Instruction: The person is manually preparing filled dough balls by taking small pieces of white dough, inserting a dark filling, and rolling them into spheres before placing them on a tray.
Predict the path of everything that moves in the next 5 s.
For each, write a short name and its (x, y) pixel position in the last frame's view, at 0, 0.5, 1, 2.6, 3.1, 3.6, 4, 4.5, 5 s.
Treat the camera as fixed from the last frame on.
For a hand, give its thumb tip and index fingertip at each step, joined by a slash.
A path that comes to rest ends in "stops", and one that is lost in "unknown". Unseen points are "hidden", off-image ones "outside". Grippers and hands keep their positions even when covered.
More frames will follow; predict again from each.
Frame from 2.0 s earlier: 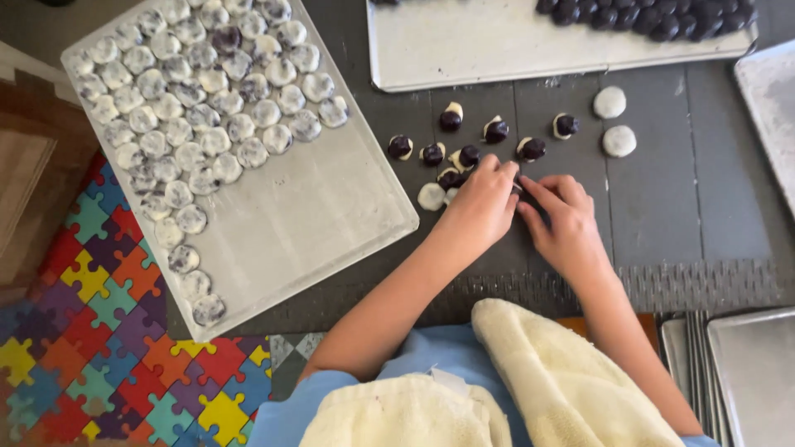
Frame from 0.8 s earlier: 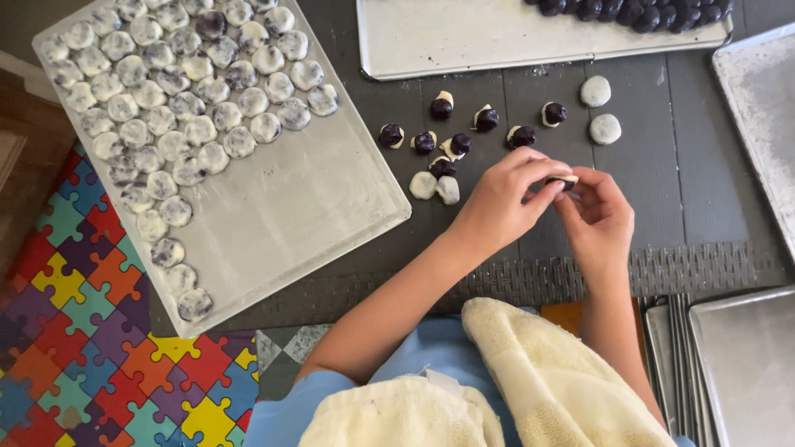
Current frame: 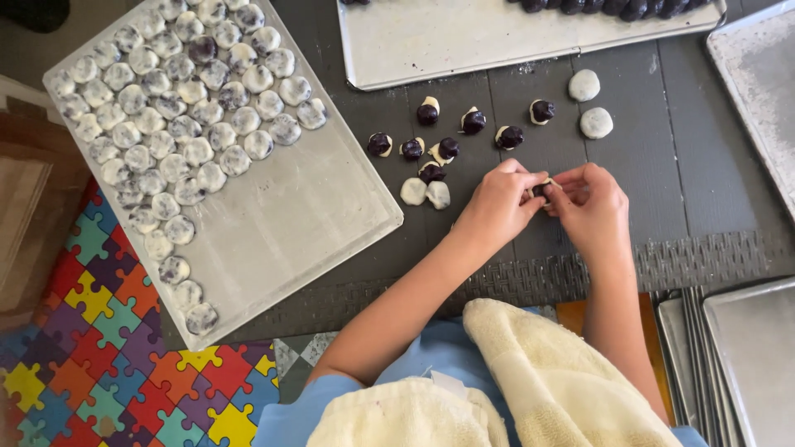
white dough piece with dark filling: (543, 190) (538, 180) (542, 183) (546, 185) (549, 194) (519, 101) stops
white dough piece with dark filling: (509, 137) (509, 137) (509, 137) (509, 137) (507, 147) (504, 159) (499, 165) (489, 200) (495, 193)
left hand: (539, 200)/(544, 185) (539, 190)/(534, 165) (540, 196)/(552, 158) unknown
right hand: (552, 188)/(558, 182) (552, 193)/(560, 165) (550, 192)/(559, 168) (549, 181)/(573, 194) (552, 194)/(548, 184) (529, 160)/(527, 131) (509, 178)/(511, 152) (495, 204)/(489, 187) (503, 193)/(503, 184)

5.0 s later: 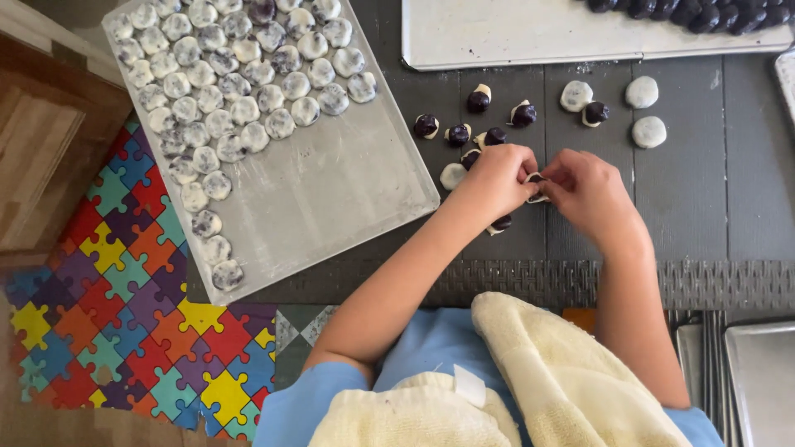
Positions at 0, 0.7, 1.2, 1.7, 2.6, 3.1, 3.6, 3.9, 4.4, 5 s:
white dough piece with dark filling: (537, 187) (537, 188) (537, 183) (539, 186) (540, 188) (530, 187) (529, 197) (369, 236) (171, 226) (240, 171)
white filled dough ball: (452, 176) (452, 176) (452, 176) (452, 176) (452, 176) (452, 176) (452, 176) (452, 176) (468, 184) (268, 160)
left hand: (533, 187)/(533, 175) (531, 184)/(530, 175) (538, 189)/(536, 179) (532, 187)/(535, 177) (540, 192)/(529, 186) (436, 158)/(434, 136) (473, 230)/(496, 224) (370, 244)/(387, 222) (183, 233)/(157, 192) (249, 191)/(232, 161)
right hand: (545, 187)/(547, 178) (539, 215)/(546, 176) (547, 192)/(549, 172) (545, 182)/(547, 177) (533, 189)/(571, 206) (546, 178)/(545, 160) (532, 202)/(526, 190) (474, 218)/(463, 196) (464, 191)/(457, 174) (278, 178)/(261, 150)

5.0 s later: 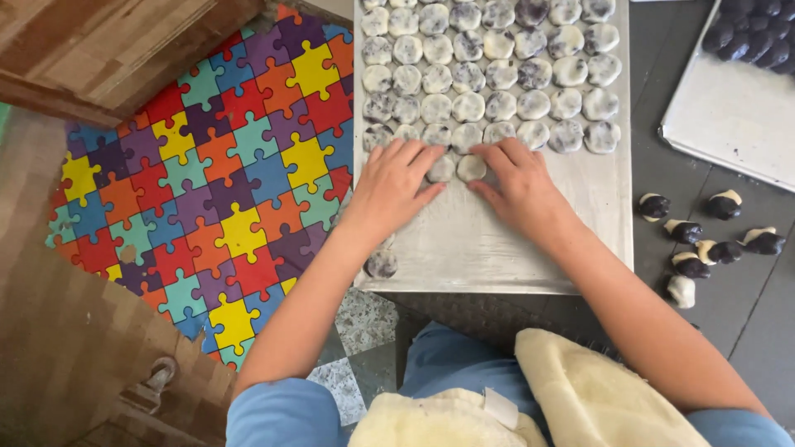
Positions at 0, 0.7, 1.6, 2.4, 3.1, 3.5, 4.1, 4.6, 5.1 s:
white filled dough ball: (681, 292) (681, 292) (684, 300) (525, 181) hidden hidden (503, 171) stops
white dough piece with dark filling: (653, 206) (653, 206) (653, 206) (653, 206) (653, 206) (653, 206) (658, 209) outside outside
left hand: (440, 190)/(443, 156) (470, 232)/(452, 171) (681, 311)/(690, 294) (485, 184)/(471, 145) (510, 229)/(486, 163) (511, 216)/(490, 154) (653, 210)/(661, 185) outside outside
right hand: (471, 189)/(471, 155) (467, 215)/(456, 172) (687, 308)/(702, 302) (521, 199)/(530, 170) (485, 219)/(488, 163) (494, 216)/(493, 166) (672, 209)/(670, 205) outside outside

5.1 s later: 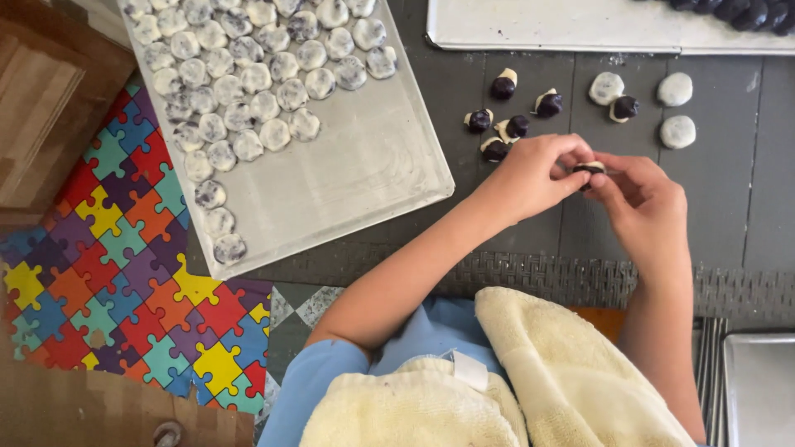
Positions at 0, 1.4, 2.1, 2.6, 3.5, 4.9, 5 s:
white dough piece with dark filling: (589, 170) (602, 183) (603, 184) (610, 171) hidden (631, 144) (631, 144)
left hand: (592, 179)/(591, 170) (598, 202)/(605, 171) (602, 190)/(602, 180) (607, 180)/(593, 185) (609, 195)/(598, 182) (509, 225)/(513, 209) (503, 231)/(510, 208)
right hand: (595, 177)/(593, 160) (618, 197)/(625, 168) (611, 196)/(611, 170) (615, 183)/(616, 175) (601, 183)/(633, 213) (520, 227)/(521, 210) (512, 234)/(514, 217)

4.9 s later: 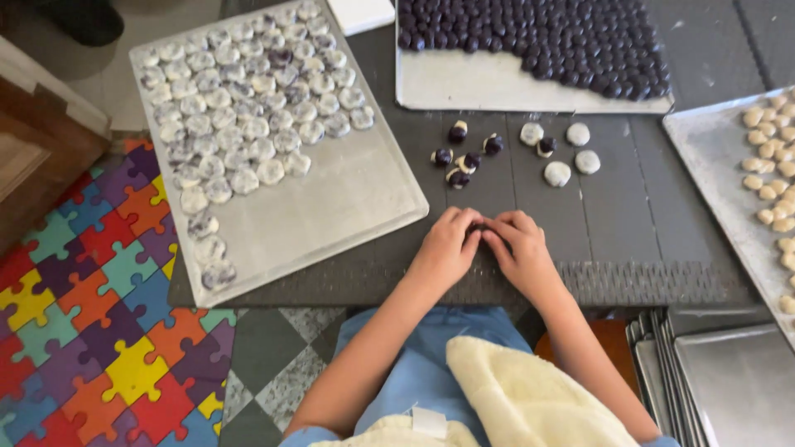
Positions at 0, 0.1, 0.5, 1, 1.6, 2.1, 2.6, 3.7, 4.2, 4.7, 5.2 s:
white dough piece with dark filling: (477, 226) (474, 232) (492, 249) (497, 218) (492, 218) (491, 213) (492, 208) (494, 210) (492, 208) (503, 216) (527, 160)
white dough piece with dark filling: (457, 178) (457, 178) (457, 178) (457, 178) (457, 178) (457, 178) (457, 178) (457, 178) (459, 177) (461, 176) (481, 186)
left hand: (478, 236)/(480, 222) (473, 242)/(476, 221) (489, 262)/(489, 236) (495, 219)/(497, 205) (489, 216)/(489, 210) (491, 218)/(486, 204) (489, 223)/(482, 195) (505, 220)/(492, 202) (466, 167)/(461, 163) (467, 184)/(451, 175) (480, 200)/(482, 165)
right hand: (487, 236)/(486, 223) (481, 242)/(481, 228) (496, 260)/(495, 235) (501, 232)/(501, 204) (499, 216)/(502, 212) (502, 223)/(503, 200) (502, 224)/(505, 191) (492, 213)/(525, 220) (495, 196)/(504, 193) (513, 216)/(509, 203) (490, 208)/(493, 182)

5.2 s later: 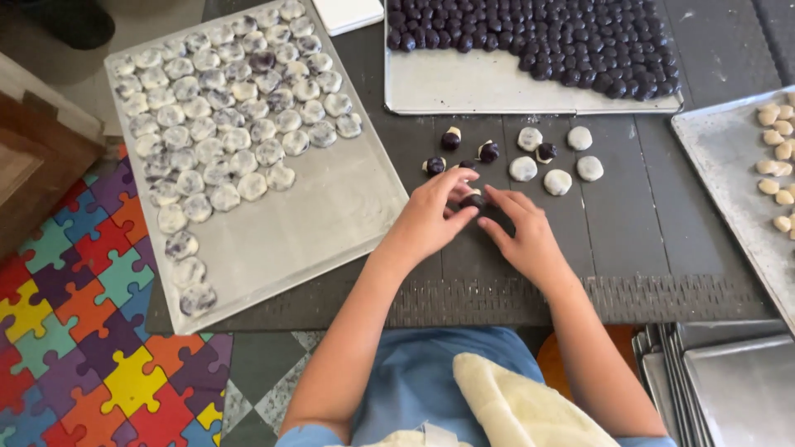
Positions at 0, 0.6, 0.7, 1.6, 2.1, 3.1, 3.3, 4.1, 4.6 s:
left hand: (471, 215)/(473, 179) (486, 222)/(486, 196) (480, 217)/(482, 195) (474, 207)/(472, 197) (475, 204)/(472, 193) (485, 214)/(488, 201) (480, 205)/(482, 194) (492, 217)/(488, 197) (469, 168)/(461, 169)
right hand: (483, 222)/(486, 195) (488, 215)/(489, 193) (485, 211)/(488, 193) (481, 218)/(478, 201) (483, 222)/(484, 196) (489, 201)/(490, 196) (491, 203)/(491, 197) (484, 209)/(515, 225) (490, 193)/(509, 194)

